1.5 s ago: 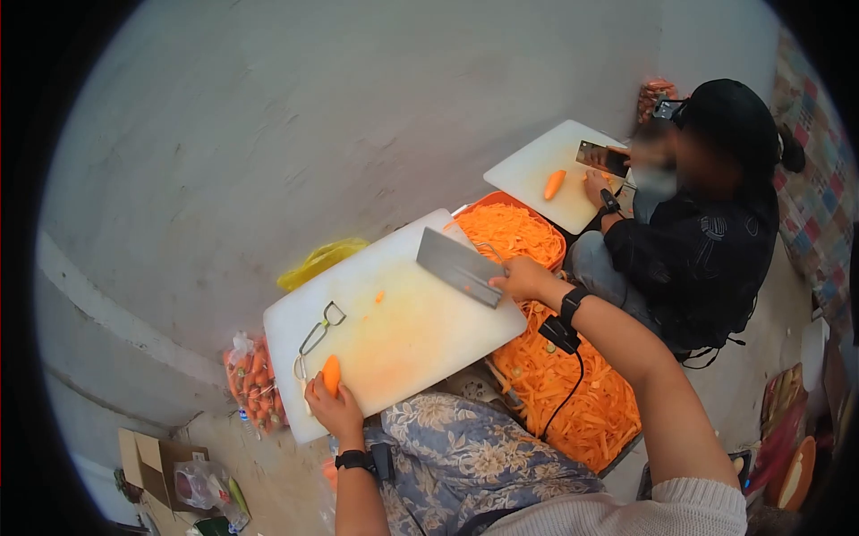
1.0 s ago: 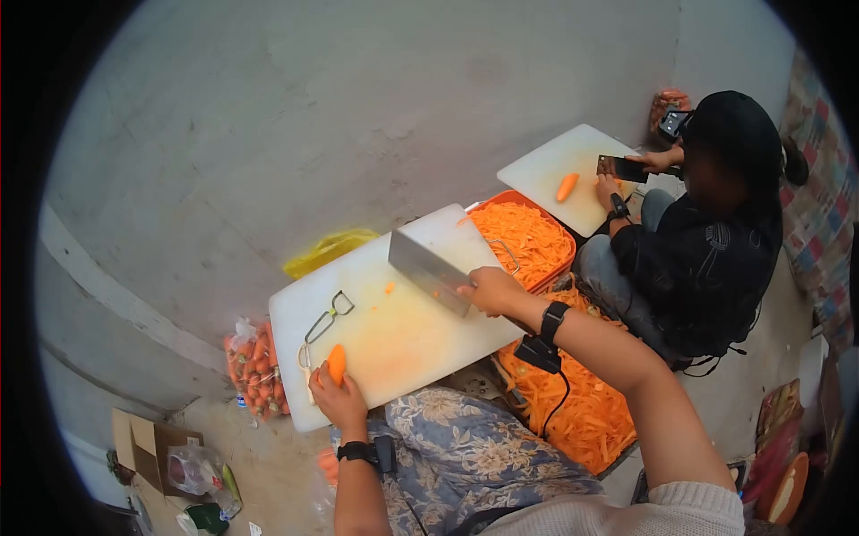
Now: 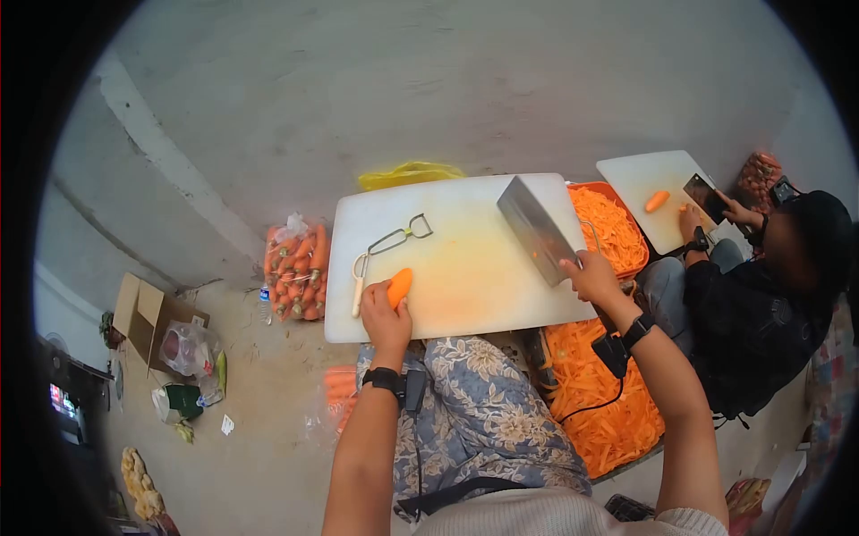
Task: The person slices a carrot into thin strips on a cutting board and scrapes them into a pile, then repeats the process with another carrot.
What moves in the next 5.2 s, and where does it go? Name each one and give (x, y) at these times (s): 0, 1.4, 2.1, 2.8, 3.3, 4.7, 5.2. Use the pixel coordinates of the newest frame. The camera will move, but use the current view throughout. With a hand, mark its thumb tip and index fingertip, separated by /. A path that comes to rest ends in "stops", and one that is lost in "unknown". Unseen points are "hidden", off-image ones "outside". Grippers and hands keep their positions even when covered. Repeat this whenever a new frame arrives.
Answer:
steel cleaver: (536, 230) (472, 310) (473, 307) (474, 314) (459, 303) (470, 315) (423, 291)
peeled carrot chunk: (399, 288) (465, 314) (459, 315) stops
left hand: (402, 302)/(388, 282) (457, 324)/(459, 309) (462, 326)/(462, 307) (460, 325)/(454, 306) stops
right hand: (562, 259)/(570, 271) (527, 340)/(537, 337) (531, 332)/(540, 328) (540, 340)/(542, 335) (529, 333)/(530, 333) (540, 348)/(543, 344) (484, 323)/(486, 319)

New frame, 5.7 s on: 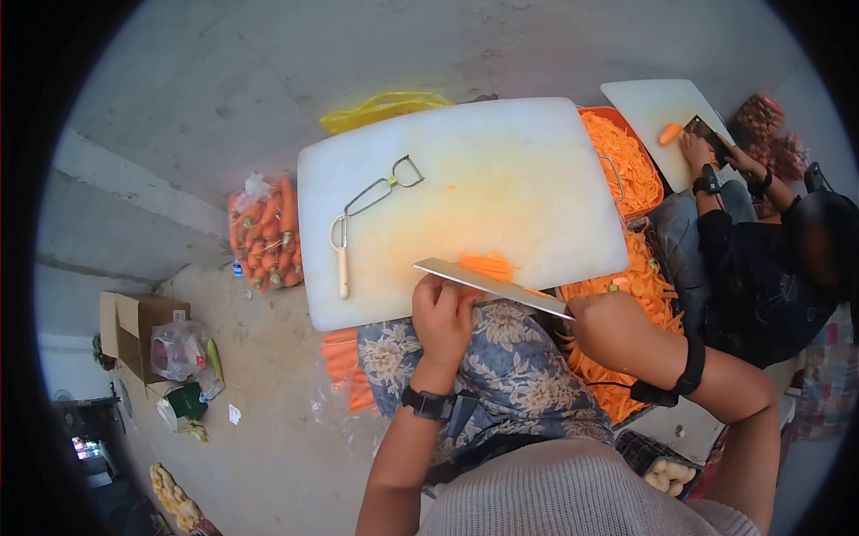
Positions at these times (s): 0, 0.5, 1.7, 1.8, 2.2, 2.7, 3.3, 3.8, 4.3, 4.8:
steel cleaver: (493, 287) (463, 274) (473, 282) (460, 276) (445, 263) (445, 259) (443, 260) (435, 257) (444, 254) (454, 275)
right hand: (580, 326)/(583, 324) (545, 310)/(546, 303) (564, 323)/(564, 317) (552, 316)/(553, 313) (528, 301)/(527, 298) (509, 302)/(507, 296) (515, 299)/(514, 297) (506, 298)/(507, 295) (511, 289)/(526, 290) (529, 313)/(542, 310)

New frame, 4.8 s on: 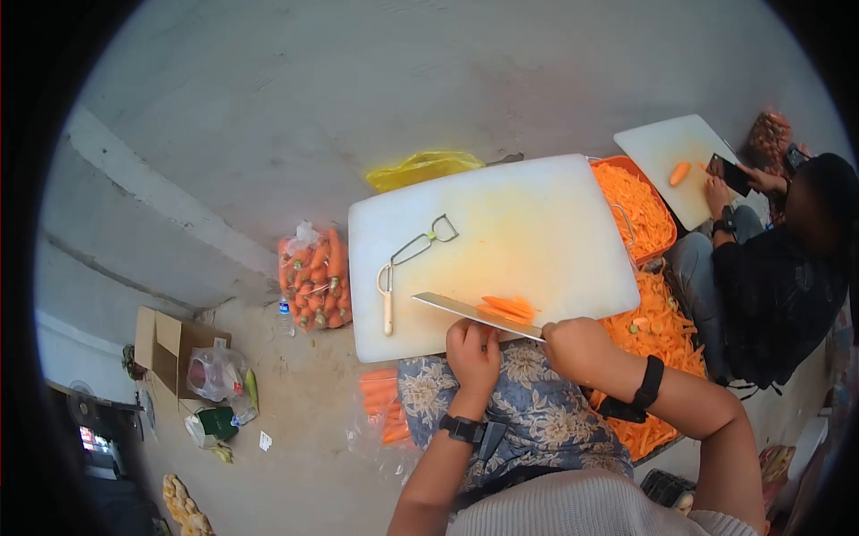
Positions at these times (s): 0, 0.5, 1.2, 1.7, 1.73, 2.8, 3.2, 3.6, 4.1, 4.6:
steel cleaver: (479, 315) (495, 319) (467, 291) (483, 319) (485, 319) (467, 291) (463, 308) (500, 320) (467, 304) (474, 307)
right hand: (544, 347)/(556, 345) (558, 351)/(569, 342) (521, 319)/(538, 318) (554, 344)/(565, 342) (556, 344)/(566, 342) (516, 317)/(532, 316) (523, 335)/(542, 335) (571, 348)/(578, 344) (529, 328)/(534, 324) (536, 336)/(551, 335)

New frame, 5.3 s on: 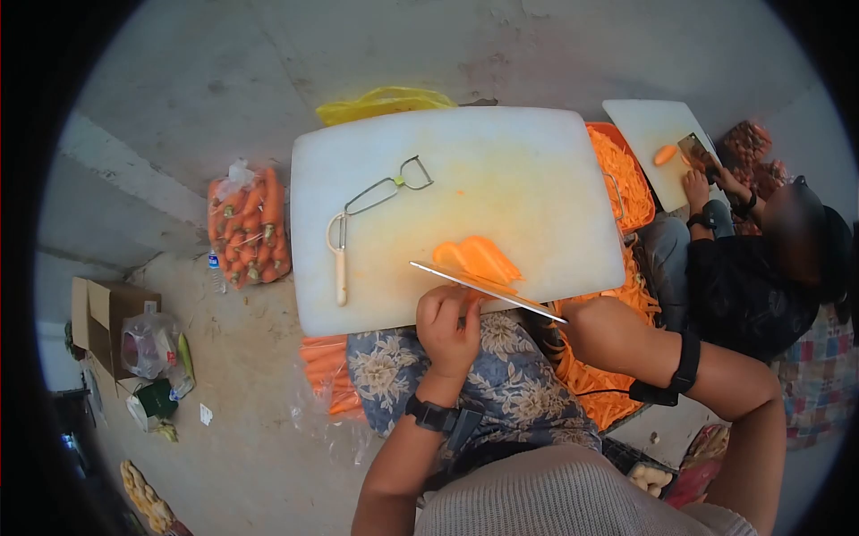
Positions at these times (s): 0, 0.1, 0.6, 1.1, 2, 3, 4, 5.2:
steel cleaver: (489, 291) (473, 284) (453, 269) (450, 270) (537, 198) (548, 205) stops
peeled carrot chunk: (471, 295) (471, 296) (467, 288) (462, 289) (460, 298) (378, 247) stops
stack of thin carrot slices: (481, 261) (481, 261) (481, 261) (481, 261) (481, 261) (481, 261) (498, 265) (499, 274)
left hand: (476, 301)/(463, 294) (476, 301)/(464, 294) (475, 296)/(461, 286) (472, 296)/(458, 285) (476, 317)/(464, 290) (427, 244)/(420, 228) (487, 272)/(503, 240) (497, 298)/(489, 257)
right hand: (565, 331)/(575, 327) (548, 324)/(558, 320) (534, 316)/(530, 309) (528, 312)/(526, 306) (566, 264)/(576, 270) (570, 266)/(577, 269) stops

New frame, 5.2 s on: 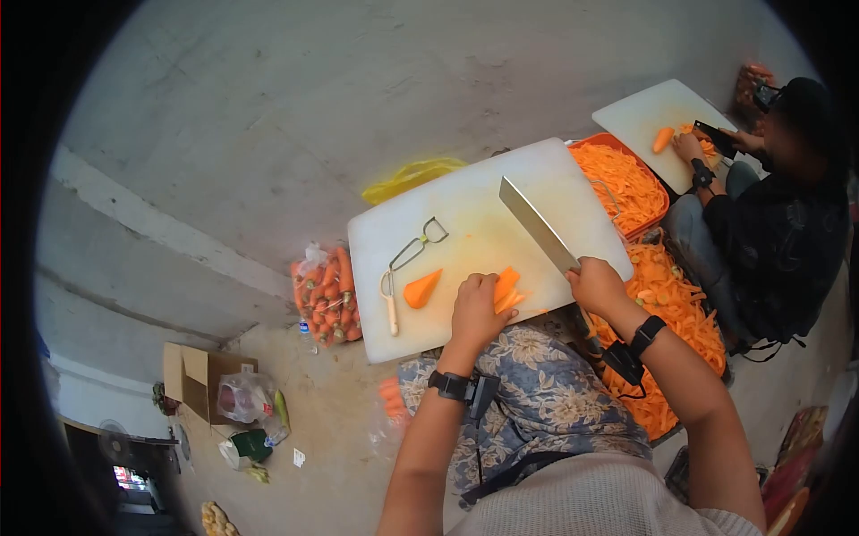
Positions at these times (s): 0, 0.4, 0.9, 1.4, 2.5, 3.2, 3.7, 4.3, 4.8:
steel cleaver: (538, 225) (538, 226) (538, 224) (535, 227) (537, 224) (516, 242) (497, 293) (515, 287) (497, 282)
left hand: (512, 312)/(496, 280) (517, 307)/(496, 273) (505, 318)/(497, 288) (508, 324)/(496, 287) (502, 317)/(485, 290) (497, 309)/(496, 301) (499, 313)/(507, 299) stops
right hand: (569, 274)/(579, 278) (569, 275)/(579, 279) (570, 274)/(578, 279) (568, 276)/(577, 280) (566, 274)/(577, 275) (558, 279)/(574, 280) (559, 303)/(573, 300) (572, 299)/(585, 294) (549, 298)/(563, 295)

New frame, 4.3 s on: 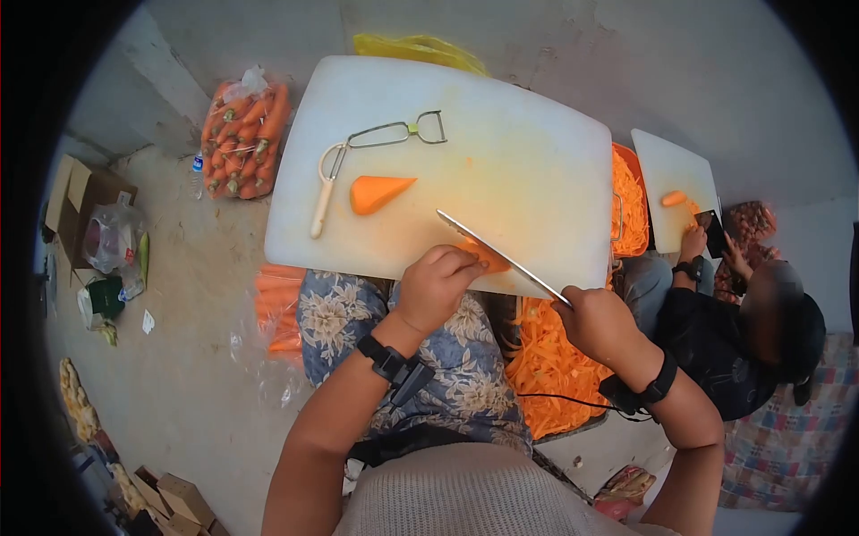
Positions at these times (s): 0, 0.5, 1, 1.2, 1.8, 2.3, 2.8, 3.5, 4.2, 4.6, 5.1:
steel cleaver: (499, 255) (481, 237) (475, 244) (464, 230) (478, 243) (468, 230) (466, 238) (476, 249) (465, 233) (469, 245) (458, 227)
right hand: (557, 308)/(571, 310) (534, 291)/(545, 295) (533, 296)/(549, 299) (515, 282)/(530, 288) (537, 299)/(553, 304) (522, 288)/(537, 294) (523, 292)/(539, 298) (532, 303)/(550, 308) (520, 292)/(536, 298) (527, 297)/(542, 300) (506, 283)/(521, 290)

